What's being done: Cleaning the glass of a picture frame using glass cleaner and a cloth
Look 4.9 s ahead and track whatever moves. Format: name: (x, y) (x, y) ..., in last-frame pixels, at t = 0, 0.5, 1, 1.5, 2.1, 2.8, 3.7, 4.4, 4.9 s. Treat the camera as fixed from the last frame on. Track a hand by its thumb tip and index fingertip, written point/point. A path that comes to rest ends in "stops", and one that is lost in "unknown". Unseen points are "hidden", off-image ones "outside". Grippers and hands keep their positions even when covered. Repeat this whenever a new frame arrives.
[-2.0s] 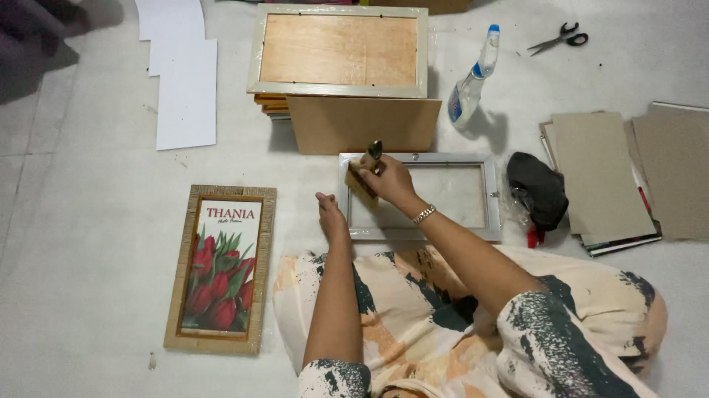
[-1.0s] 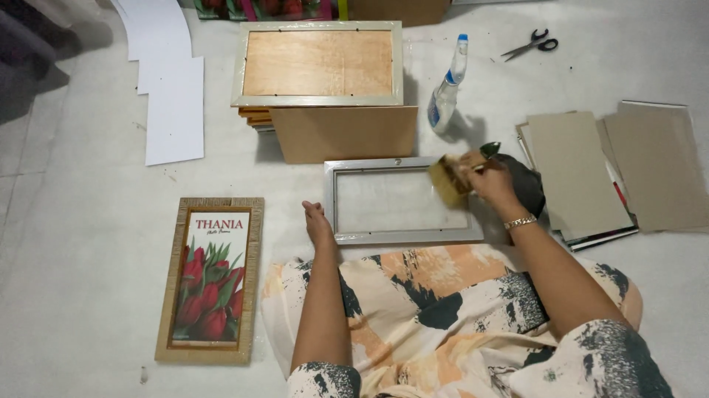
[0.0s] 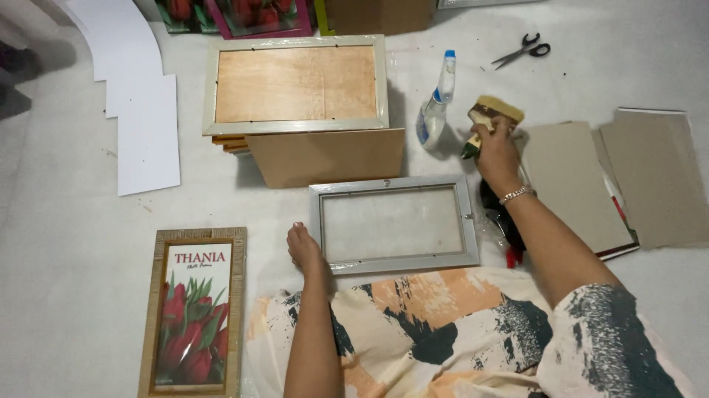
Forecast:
glass cleaner spray bottle with blue nozzle: (435, 108) (435, 108) (440, 127) (484, 234) (427, 246) (459, 166) (443, 124) stops
black cleaning cloth: (497, 216) (497, 216) (497, 216) (497, 216) (497, 216) (497, 216) (497, 216) (506, 212) (532, 202)
left hand: (296, 223)/(303, 225) (299, 220)/(302, 224) (299, 221)/(302, 224) (296, 229)/(302, 231) (297, 229)/(302, 232) (320, 227)/(295, 226) stops
right hand: (481, 150)/(475, 130) (451, 136)/(469, 118) (436, 108)/(452, 91) (443, 208)/(459, 224) (400, 245)/(414, 241) (448, 149)/(470, 122) (501, 161)/(503, 143) (490, 217)/(524, 188) (533, 200)/(552, 186)

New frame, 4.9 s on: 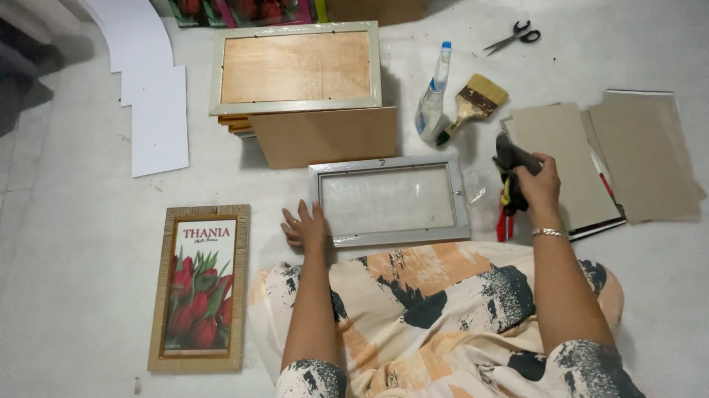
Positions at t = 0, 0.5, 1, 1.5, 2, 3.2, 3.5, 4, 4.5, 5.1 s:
black cleaning cloth: (513, 166) (467, 158) (405, 226) (342, 222) (449, 216) (382, 211) (343, 206) (414, 195) (332, 191) (437, 189)
left hand: (315, 201)/(301, 201) (311, 202)/(299, 202) (303, 215)/(267, 221) stops
right hand: (516, 168)/(534, 155) (471, 183)/(477, 153) (400, 240)/(398, 212) (339, 234)/(329, 230) (451, 213)/(441, 211) (369, 218)/(375, 197) (342, 220)/(326, 201) (414, 199)/(412, 177) (329, 193)/(321, 178) (439, 187)/(439, 169)

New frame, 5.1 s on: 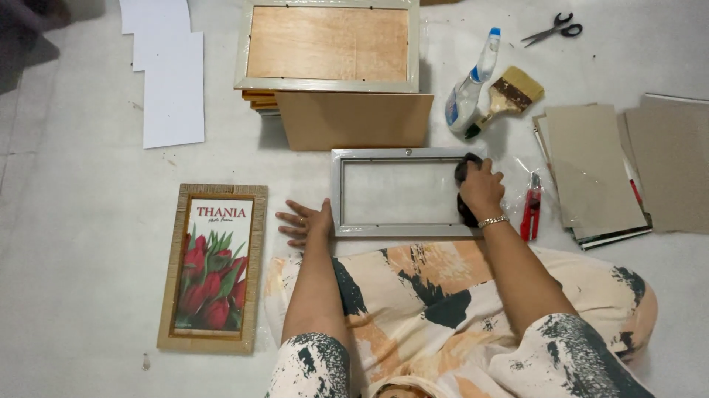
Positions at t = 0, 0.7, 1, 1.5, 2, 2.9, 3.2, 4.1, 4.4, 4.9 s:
black cleaning cloth: (471, 186) (356, 189) (434, 201) (380, 200) (405, 204) (370, 209) (465, 209) (402, 209) (486, 211) (376, 209)
right hand: (468, 183)/(470, 165) (353, 189)/(346, 172) (435, 209)/(423, 187) (376, 209)/(372, 186) (409, 214)/(394, 193) (370, 210)/(354, 208) (467, 214)/(448, 203) (400, 204)/(392, 212) (490, 211)/(476, 213) (377, 208)/(366, 212)

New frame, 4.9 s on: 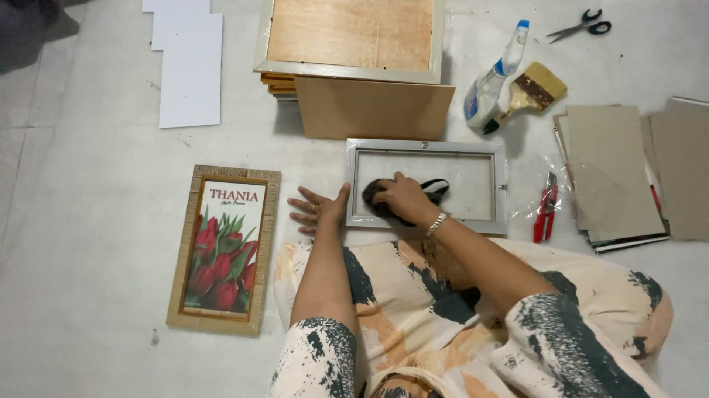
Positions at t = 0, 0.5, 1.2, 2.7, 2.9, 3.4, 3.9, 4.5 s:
black cleaning cloth: (389, 199) (450, 204) (406, 198) (394, 185) (456, 188) (408, 186) (373, 173) (484, 186)
right hand: (390, 198)/(378, 202) (449, 199)/(442, 209) (400, 199)/(398, 206) (392, 187)/(378, 176) (455, 189)/(448, 171) (403, 192)/(402, 171) (369, 172)/(359, 158) (481, 186)/(488, 166)

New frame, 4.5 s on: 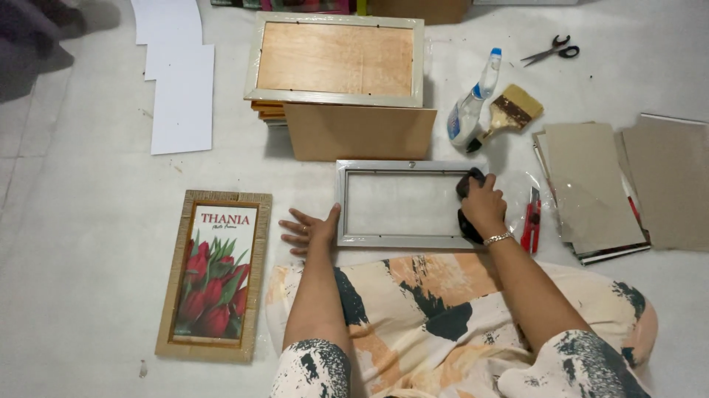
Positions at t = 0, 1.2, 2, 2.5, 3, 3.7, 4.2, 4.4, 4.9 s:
black cleaning cloth: (471, 200) (445, 202) (363, 190) (371, 231) (368, 185) (384, 228) (396, 220) (415, 227) (427, 205)
right hand: (468, 200)/(474, 181) (439, 204)/(440, 183) (363, 190)/(350, 178) (365, 238)/(352, 235) (372, 185)/(356, 183) (393, 230)/(374, 225) (404, 224)/(383, 218) (422, 231)/(402, 228) (431, 210)/(412, 197)

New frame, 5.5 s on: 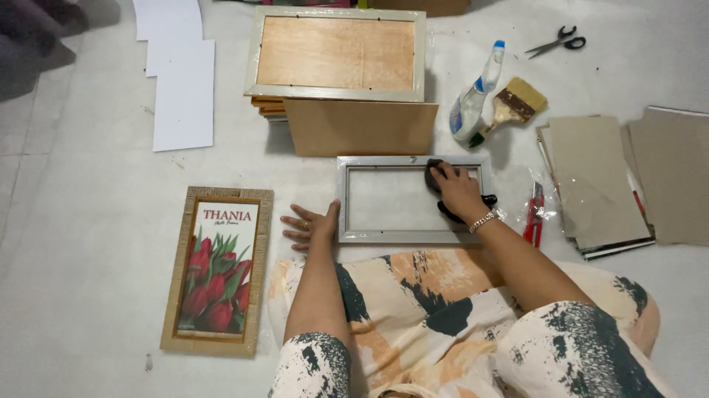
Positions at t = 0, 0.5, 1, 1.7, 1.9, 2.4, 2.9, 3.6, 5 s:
black cleaning cloth: (445, 187) (461, 221) (461, 205) (459, 199) (462, 208) (458, 218) (453, 198) (389, 198) (460, 209)
right hand: (447, 190)/(431, 170) (465, 224)/(450, 206) (460, 205)/(455, 184) (459, 184)/(473, 169) (462, 194)/(474, 183) (458, 206)/(473, 198) (456, 184)/(467, 176) (390, 208)/(376, 190) (466, 206)/(456, 196)

